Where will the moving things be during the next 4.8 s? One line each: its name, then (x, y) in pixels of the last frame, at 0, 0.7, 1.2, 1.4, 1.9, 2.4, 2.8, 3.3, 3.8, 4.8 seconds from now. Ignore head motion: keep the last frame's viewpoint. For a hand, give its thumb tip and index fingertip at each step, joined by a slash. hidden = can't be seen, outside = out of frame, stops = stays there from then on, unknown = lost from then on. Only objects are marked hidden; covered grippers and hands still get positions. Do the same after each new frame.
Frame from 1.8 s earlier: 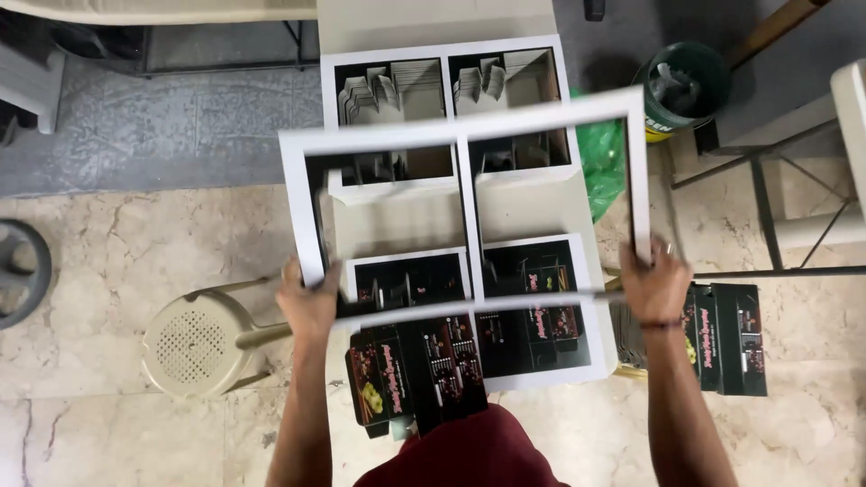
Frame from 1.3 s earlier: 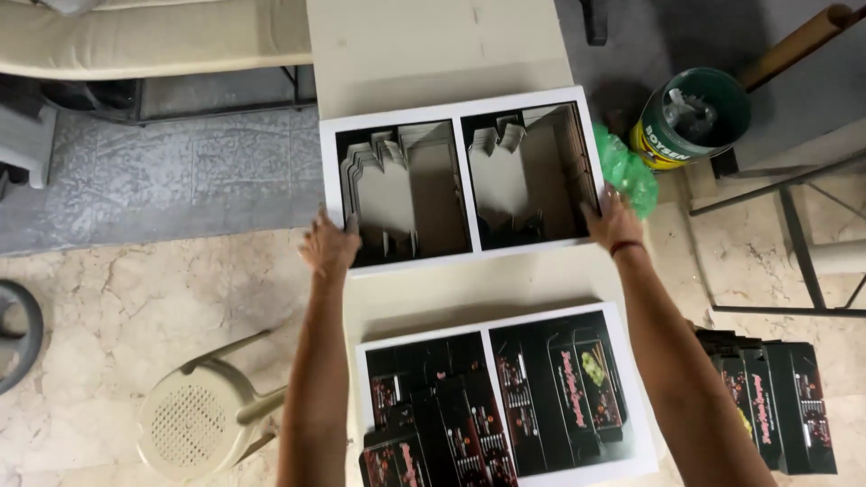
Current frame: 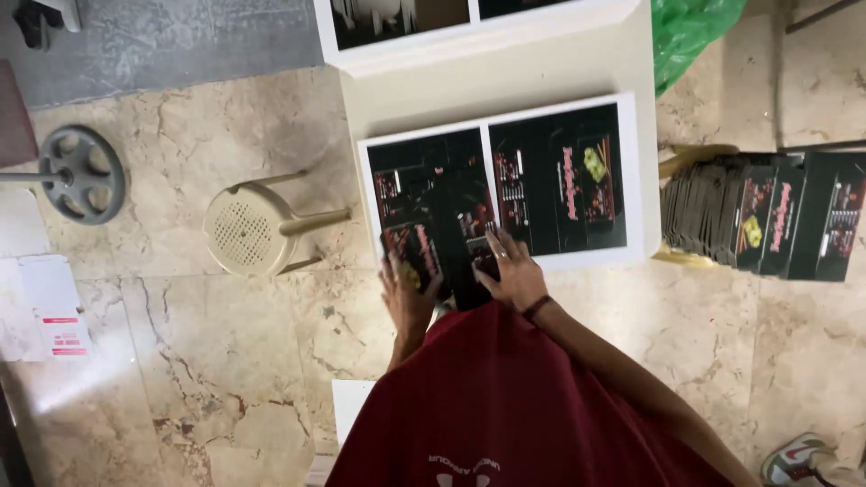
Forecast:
bunch of black printed box blanks: (440, 254) (475, 214) (467, 190) (495, 189) (659, 260) (762, 207) (747, 209) (755, 204) (785, 203) (801, 216)
left hand: (444, 278)/(389, 250) (419, 265)/(415, 253) (409, 210)/(374, 173) (433, 218)/(424, 180) (636, 254)/(628, 222) (766, 215)/(717, 179) (772, 202)/(727, 187) (781, 149)/(773, 147) (750, 154)/(752, 136) (376, 236)/(365, 229)
right hand: (477, 276)/(489, 233) (524, 247)/(525, 222) (514, 226)/(519, 199) (546, 216)/(551, 200) (755, 278)/(760, 271) (861, 224)/outside (815, 223)/(832, 218) (801, 225)/(855, 208) (803, 225)/(855, 206) (621, 229)/(633, 227)

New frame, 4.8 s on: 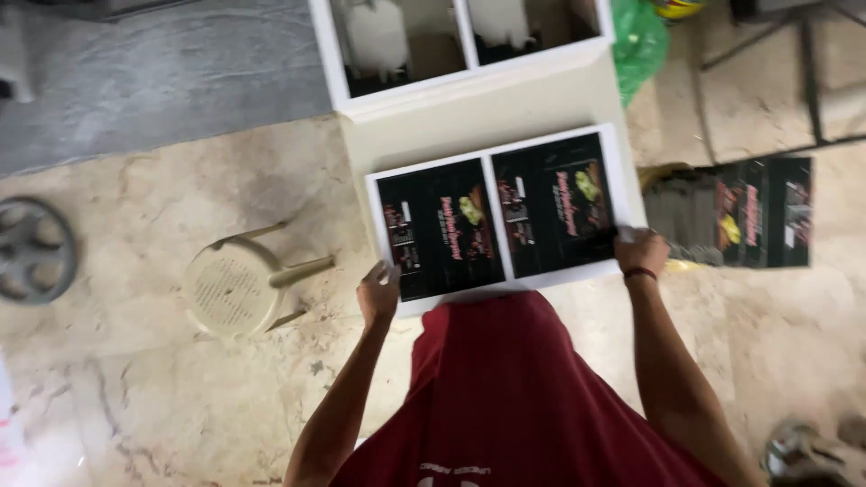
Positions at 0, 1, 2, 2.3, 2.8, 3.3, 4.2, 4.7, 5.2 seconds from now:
bundle of white-bordered printed sheets: (497, 221) (502, 213) (504, 263) (512, 263) (511, 259) (509, 246) (513, 244) (505, 252) (509, 252)
left hand: (398, 266)/(383, 261) (398, 278)/(382, 256) (440, 321)/(398, 308) (616, 274)/(565, 229) (614, 280)/(570, 226) (584, 274)/(568, 216) (594, 267)/(589, 236) (582, 263)/(599, 232) (532, 284)/(576, 246)
right hand: (621, 236)/(630, 233) (618, 239)/(626, 238) (621, 283)/(616, 289) (618, 278)/(620, 282) (610, 281)/(626, 277) (600, 272)/(620, 263) (580, 227)/(602, 233) (668, 243)/(664, 249) (520, 301)/(525, 313)

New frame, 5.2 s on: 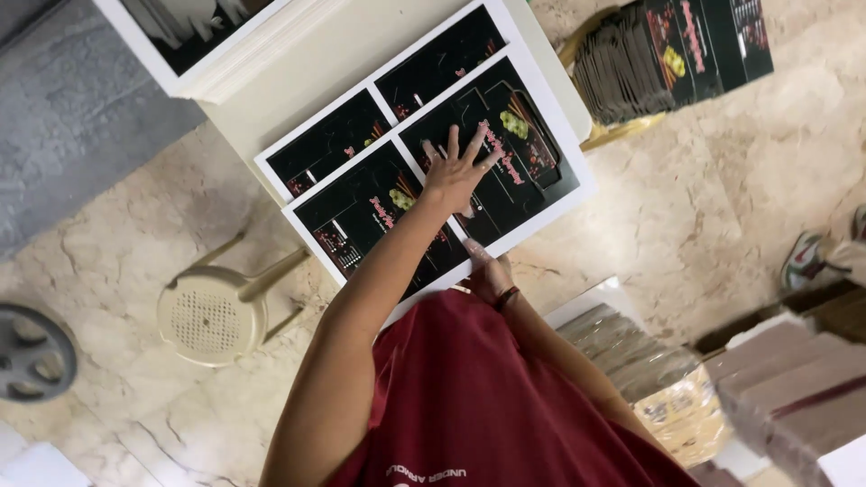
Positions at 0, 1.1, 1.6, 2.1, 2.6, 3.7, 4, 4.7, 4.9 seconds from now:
left hand: (465, 212)/(496, 153) (502, 200)/(528, 149) (520, 188)/(526, 122) (510, 178)/(529, 127) (510, 178)/(530, 130) (512, 178)/(528, 126) (495, 161)/(513, 134) (337, 166)/(322, 136) (333, 180)/(316, 145)
right hand: (459, 234)/(476, 241) (506, 202)/(505, 208) (507, 195)/(501, 218) (511, 183)/(501, 192) (517, 179)/(510, 191) (512, 190)/(509, 205) (514, 189)/(512, 193) (429, 254)/(438, 252) (392, 286)/(395, 278)

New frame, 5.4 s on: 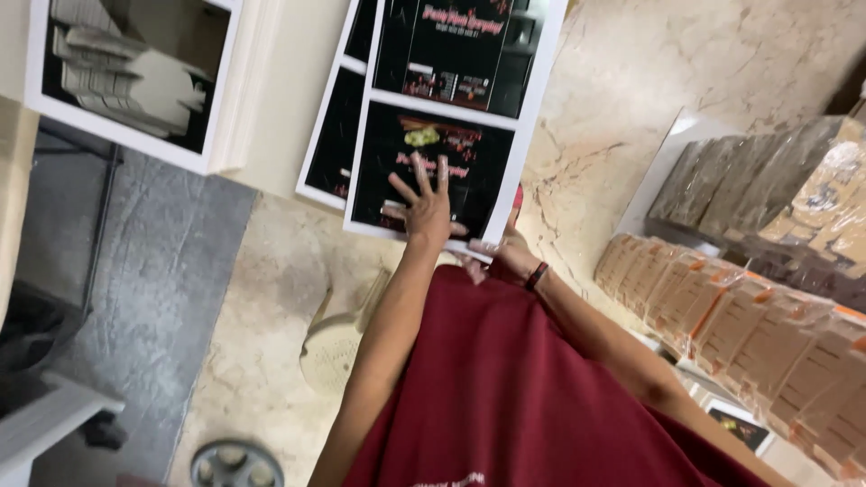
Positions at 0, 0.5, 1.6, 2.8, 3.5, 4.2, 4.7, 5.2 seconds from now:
bundle of white-bordered printed sheets: (444, 111) (442, 108) (444, 110) (444, 116) (440, 106) (465, 117) (484, 143) (429, 260)
left hand: (459, 231)/(442, 159) (472, 212)/(455, 148) (482, 164)/(436, 118) (469, 194)/(487, 151) (466, 203)/(474, 163) (416, 59)/(368, 45) (432, 91)/(406, 81) (357, 288)/(349, 275)
right hand: (465, 242)/(476, 224) (468, 207)/(473, 210) (498, 166)/(505, 182) (481, 187)/(499, 201) (465, 172)/(474, 145) (512, 108)/(518, 125) (546, 137)/(543, 142) (500, 202)/(503, 209)

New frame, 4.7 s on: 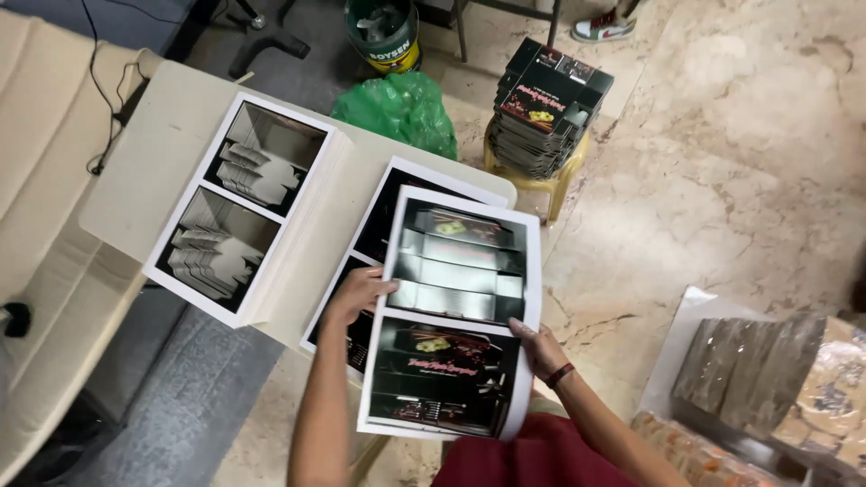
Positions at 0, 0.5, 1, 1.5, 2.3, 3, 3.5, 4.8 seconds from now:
bundle of white-bordered printed sheets: (449, 322) (392, 421) (408, 323) (421, 305) (414, 300) (414, 303) (431, 302) (426, 297)
left hand: (400, 284)/(391, 272) (321, 444)/(319, 429) (429, 387)/(443, 377) (500, 386)/(505, 372) (486, 242)/(458, 222) (478, 284)/(466, 231) (484, 277)/(476, 226) (461, 279)/(476, 238)
right hand: (507, 321)/(509, 323) (442, 379)/(448, 385) (335, 305)/(323, 280) (508, 243)/(533, 245) (484, 239)/(502, 231) (477, 281)/(492, 300) (495, 280)/(516, 294) (482, 275)/(484, 274)

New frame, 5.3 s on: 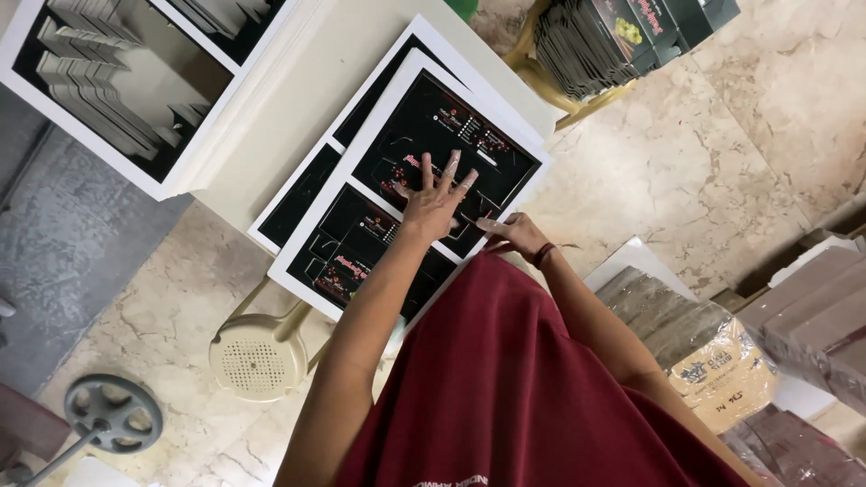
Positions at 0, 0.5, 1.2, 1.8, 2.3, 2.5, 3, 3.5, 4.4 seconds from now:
bundle of white-bordered printed sheets: (403, 219) (399, 224) (395, 223) (403, 218) (389, 213) (388, 209) (393, 202) stops
bunch of black printed box blanks: hidden hidden (444, 160) (433, 152) (464, 155) (541, 152) (692, 120) outside outside
left hand: (450, 221)/(474, 175) (413, 208)/(428, 161) (508, 205)/(497, 164) (531, 197)/(523, 176) (508, 219)/(501, 202) (515, 208)/(505, 173) (592, 122)/(549, 92) outside (571, 95)/(549, 73)
right hand: (475, 222)/(486, 237) (454, 237)/(465, 245) (527, 172)/(526, 179) (505, 172)/(500, 174) (510, 160)/(513, 168) (585, 155)/(583, 162) (784, 133)/(785, 125) outside/(763, 6) (713, 33)/(730, 36)

